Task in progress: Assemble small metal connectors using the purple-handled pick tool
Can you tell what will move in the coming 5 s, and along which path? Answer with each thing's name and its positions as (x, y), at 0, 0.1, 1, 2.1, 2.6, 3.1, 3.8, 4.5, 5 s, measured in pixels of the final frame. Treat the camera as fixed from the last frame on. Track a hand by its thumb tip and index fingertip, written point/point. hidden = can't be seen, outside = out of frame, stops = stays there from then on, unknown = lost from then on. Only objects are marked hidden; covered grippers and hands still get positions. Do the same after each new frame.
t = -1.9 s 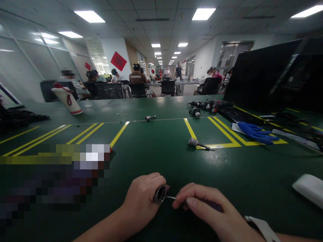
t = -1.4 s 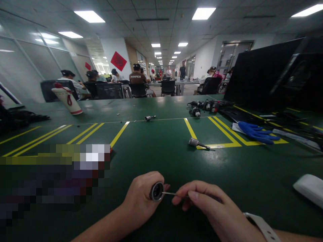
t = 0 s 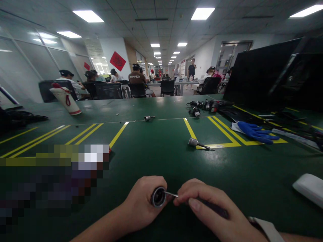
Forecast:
cylindrical metal connector: (158, 197) (159, 198) (161, 197) (158, 192) (157, 192) (158, 193) (162, 196) (159, 205) (159, 204)
purple-handled pick tool: (198, 203) (199, 209) (198, 217) (195, 200) (193, 199) (198, 207) (197, 197) (199, 216) (200, 222)
left hand: (167, 198)/(162, 201) (166, 199)/(163, 200) (168, 199)/(164, 200) (166, 193)/(162, 196) (165, 194)/(161, 196) (168, 195)/(165, 197) (168, 201)/(168, 199) (165, 206)/(165, 209) (167, 205)/(164, 208)
right hand: (190, 201)/(178, 206) (191, 210)/(176, 209) (188, 214)/(171, 217) (184, 196)/(175, 201) (185, 197)/(174, 205) (192, 211)/(178, 211) (189, 192)/(181, 204) (191, 219)/(177, 221) (190, 224)/(175, 226)

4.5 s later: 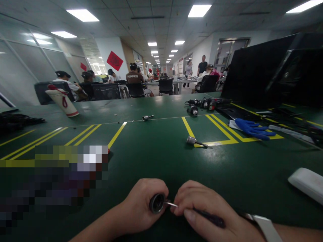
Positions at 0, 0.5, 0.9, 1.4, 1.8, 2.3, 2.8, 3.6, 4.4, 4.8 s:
cylindrical metal connector: (157, 203) (157, 202) (156, 201) (159, 206) (155, 201) (157, 203) (156, 201) (146, 190) (157, 191) (195, 186)
purple-handled pick tool: (196, 212) (197, 218) (190, 198) (196, 211) (186, 196) (186, 195) (191, 200) (194, 200) (201, 182) (203, 174)
left hand: (164, 204)/(163, 207) (166, 203)/(163, 206) (165, 203)/(162, 206) (166, 207)/(165, 209) (167, 202)/(162, 206) (167, 205)/(163, 208) (168, 202)/(162, 206) (167, 194)/(158, 193) (168, 190)/(171, 186) (186, 163)/(193, 169)
right hand: (188, 215)/(174, 218) (187, 221)/(172, 223) (183, 194)/(174, 205) (185, 208)/(174, 216) (184, 191)/(176, 203) (185, 189)/(175, 203) (186, 197)/(176, 208) (193, 198)/(179, 205) (192, 186)/(186, 183) (190, 185)/(190, 181)

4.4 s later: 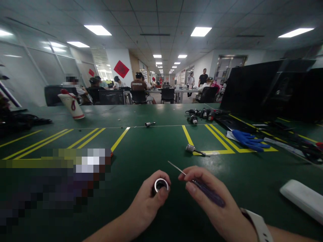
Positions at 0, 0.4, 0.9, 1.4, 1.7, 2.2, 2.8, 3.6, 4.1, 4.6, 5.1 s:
cylindrical metal connector: (160, 187) (191, 181) (209, 150) (217, 142) (213, 145) (207, 145) (210, 147) stops
cylindrical metal connector: (191, 149) (191, 149) (191, 149) (192, 148) (187, 151) (166, 175) (163, 182) (162, 191) stops
purple-handled pick tool: (197, 184) (199, 177) (217, 144) (227, 143) (225, 144) (210, 148) (218, 146) (194, 204) (194, 197) stops
left hand: (169, 189)/(170, 188) (185, 167)/(191, 174) (179, 149)/(181, 152) (196, 152)/(190, 144) (191, 155)/(187, 149) (169, 179)/(168, 167) (164, 187)/(170, 174) (171, 189)/(166, 194) stops
right hand: (189, 186)/(185, 184) (188, 187)/(188, 182) (205, 142)/(209, 144) (215, 141)/(222, 142) (214, 143)/(219, 143) (201, 154)/(205, 148) (210, 142)/(205, 140) (186, 207)/(185, 211) (182, 197)/(181, 204) (182, 197)/(182, 206) (182, 197)/(183, 207)

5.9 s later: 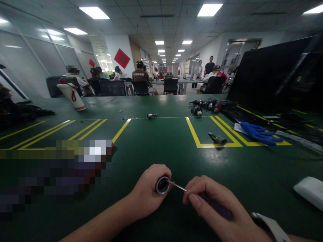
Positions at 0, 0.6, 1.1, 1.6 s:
purple-handled pick tool: (201, 198) (198, 194) (196, 191) (198, 194)
right hand: (191, 198)/(187, 206) (188, 193)/(184, 201) (187, 190)/(185, 198) (188, 192)/(185, 202)

